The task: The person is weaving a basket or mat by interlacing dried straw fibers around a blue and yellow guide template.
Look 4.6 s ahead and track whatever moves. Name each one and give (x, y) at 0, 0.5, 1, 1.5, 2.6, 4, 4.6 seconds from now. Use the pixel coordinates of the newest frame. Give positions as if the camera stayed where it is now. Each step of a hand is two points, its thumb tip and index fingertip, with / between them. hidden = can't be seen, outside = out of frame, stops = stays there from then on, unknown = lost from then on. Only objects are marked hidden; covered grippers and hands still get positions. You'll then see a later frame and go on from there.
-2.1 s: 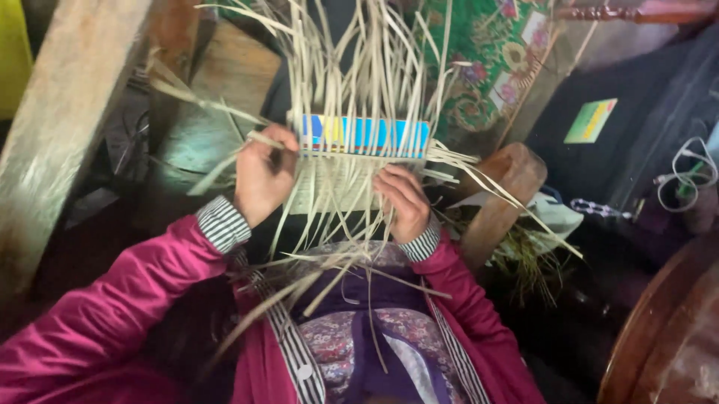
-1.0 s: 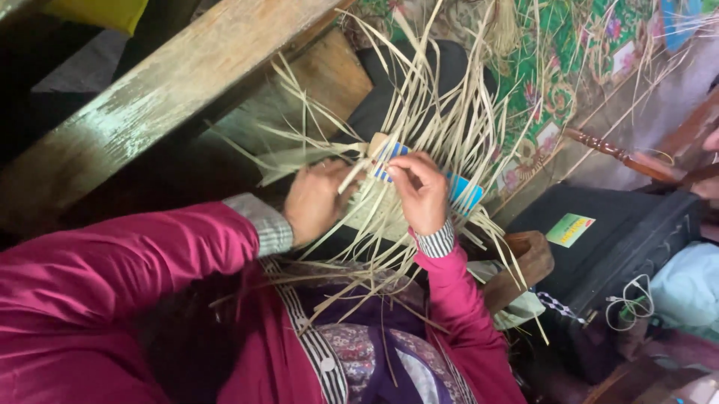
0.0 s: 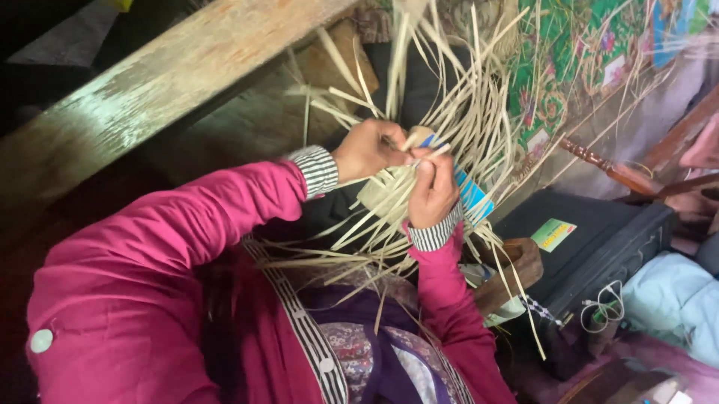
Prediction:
straw weaving on blue and yellow template: (418, 193) (421, 193) (420, 192) (418, 193) (419, 191) (412, 186) (438, 200)
left hand: (411, 160)/(406, 147) (352, 100)/(342, 87) (398, 156)/(394, 156) (401, 156)/(392, 158) (466, 145)/(484, 138) (403, 143)/(393, 138) (429, 188)/(431, 192)
right hand: (430, 160)/(422, 159) (404, 174)/(398, 175) (408, 174)/(405, 180) (426, 172)/(415, 177) (418, 182)/(417, 168) (408, 134)/(392, 115) (459, 220)/(461, 217)

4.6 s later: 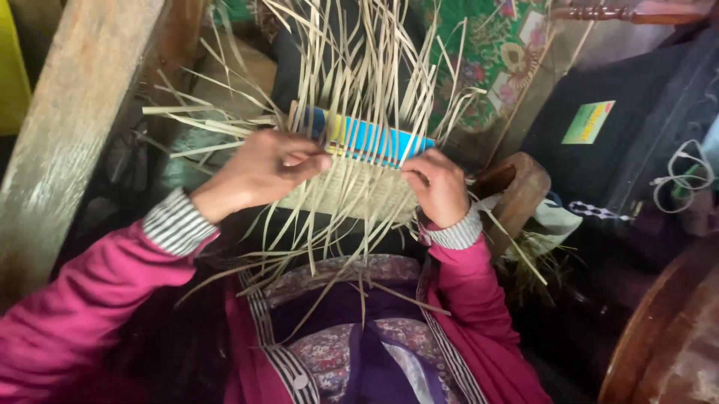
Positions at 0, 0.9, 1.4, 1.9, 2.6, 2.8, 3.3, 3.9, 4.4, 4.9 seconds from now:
straw weaving on blue and yellow template: (354, 166) (365, 166) (363, 169) (363, 167) (367, 168) (369, 169) (364, 169) (350, 168) stops
left hand: (315, 166)/(324, 168) (369, 164)/(372, 166) (370, 162)/(370, 164) (373, 158)/(370, 153) (387, 169)/(372, 169) (390, 166)/(372, 175) (393, 169)/(391, 171) (323, 151)/(324, 155) (268, 112)/(264, 112) (239, 134)/(235, 132)
right hand: (403, 171)/(403, 168) (426, 167)/(423, 158) (399, 156)/(391, 166) (387, 153)/(385, 162) (394, 160)/(388, 172) (398, 163)/(389, 172) (398, 173)/(399, 162) stops

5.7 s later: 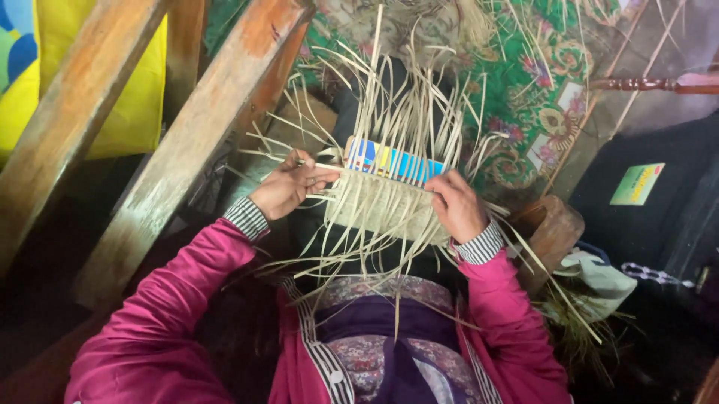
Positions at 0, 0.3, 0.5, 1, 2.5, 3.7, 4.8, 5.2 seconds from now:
straw weaving on blue and yellow template: (391, 191) (397, 190) (404, 190) (419, 212) (362, 187) (386, 192) stops
left hand: (312, 159)/(308, 160) (313, 161)/(311, 161) (322, 159)/(319, 158) (351, 152)/(350, 153) (313, 183)/(316, 180) (325, 186)/(324, 185) (325, 183)/(323, 184) (327, 179)/(327, 177)
right hand: (435, 197)/(427, 187) (432, 198)/(421, 194) (417, 194)/(408, 186) (401, 200)/(388, 176) (339, 191)/(319, 184) (320, 144)/(328, 146) (317, 143)/(326, 148) (327, 166)/(325, 169)

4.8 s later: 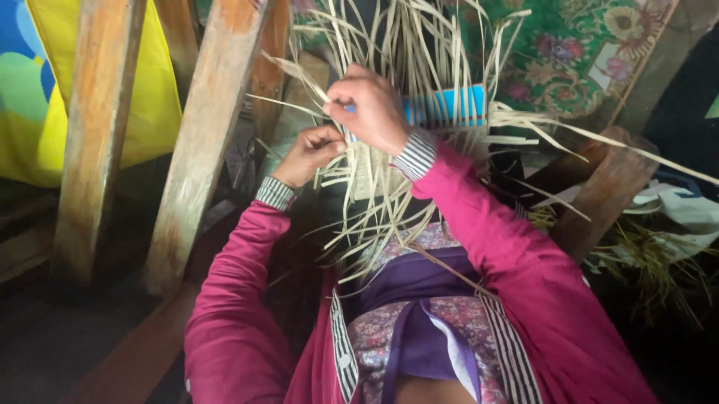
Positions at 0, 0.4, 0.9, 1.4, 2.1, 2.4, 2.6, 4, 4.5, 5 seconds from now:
right hand: (326, 105)/(337, 109) (342, 128)/(340, 132) (348, 167)/(345, 172) (366, 157)/(360, 160) (350, 182)/(352, 147) (332, 163)/(351, 146) (342, 144)/(344, 142) (337, 86)/(331, 72) (338, 122)/(355, 121) (343, 159)/(349, 164)

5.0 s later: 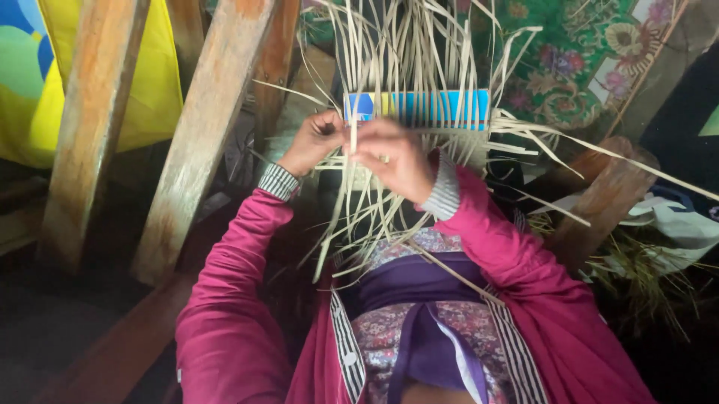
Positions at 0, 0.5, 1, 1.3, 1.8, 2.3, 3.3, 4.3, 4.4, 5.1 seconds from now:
left hand: (356, 134)/(346, 137) (362, 137)/(351, 137) (359, 132)/(348, 141) (358, 134)/(341, 142) (357, 130)/(346, 137) (365, 126)/(339, 137) (368, 130)/(349, 116) (371, 131)/(358, 119) (372, 131)/(362, 116) (383, 134)/(358, 121)
right hand: (351, 152)/(356, 158) (366, 155)/(355, 143) (359, 111)/(359, 116) (345, 76)/(354, 62) (360, 184)/(363, 188) (377, 162)/(364, 127) (375, 95)/(392, 96) (360, 77)/(363, 81) (366, 79)/(371, 82) (385, 151)/(382, 118)

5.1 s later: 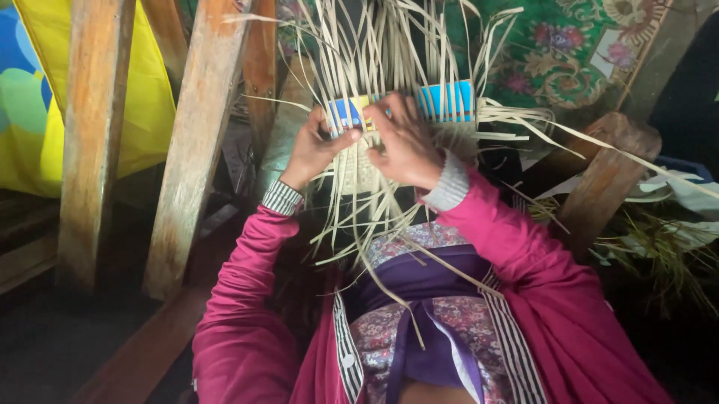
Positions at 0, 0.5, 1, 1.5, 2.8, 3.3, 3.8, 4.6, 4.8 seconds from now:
straw weaving on blue and yellow template: (404, 137) (403, 135) (404, 136) (402, 137) (388, 142) (374, 153) (375, 157) (369, 156) (374, 149)
left hand: (367, 133)/(342, 122) (355, 130)/(338, 121) (362, 134)/(334, 125) (357, 133)/(329, 124) (352, 116)/(307, 104) (354, 142)/(318, 133) (355, 146)/(312, 130) (354, 148)/(312, 136) (356, 152)/(312, 137)
right hand: (373, 149)/(366, 117) (358, 131)/(364, 111) (367, 134)/(366, 143) (347, 104)/(354, 84) (355, 95)/(367, 98) (333, 103)/(341, 117) (356, 177)/(353, 168) (354, 92)/(360, 101) (344, 63)/(351, 68)

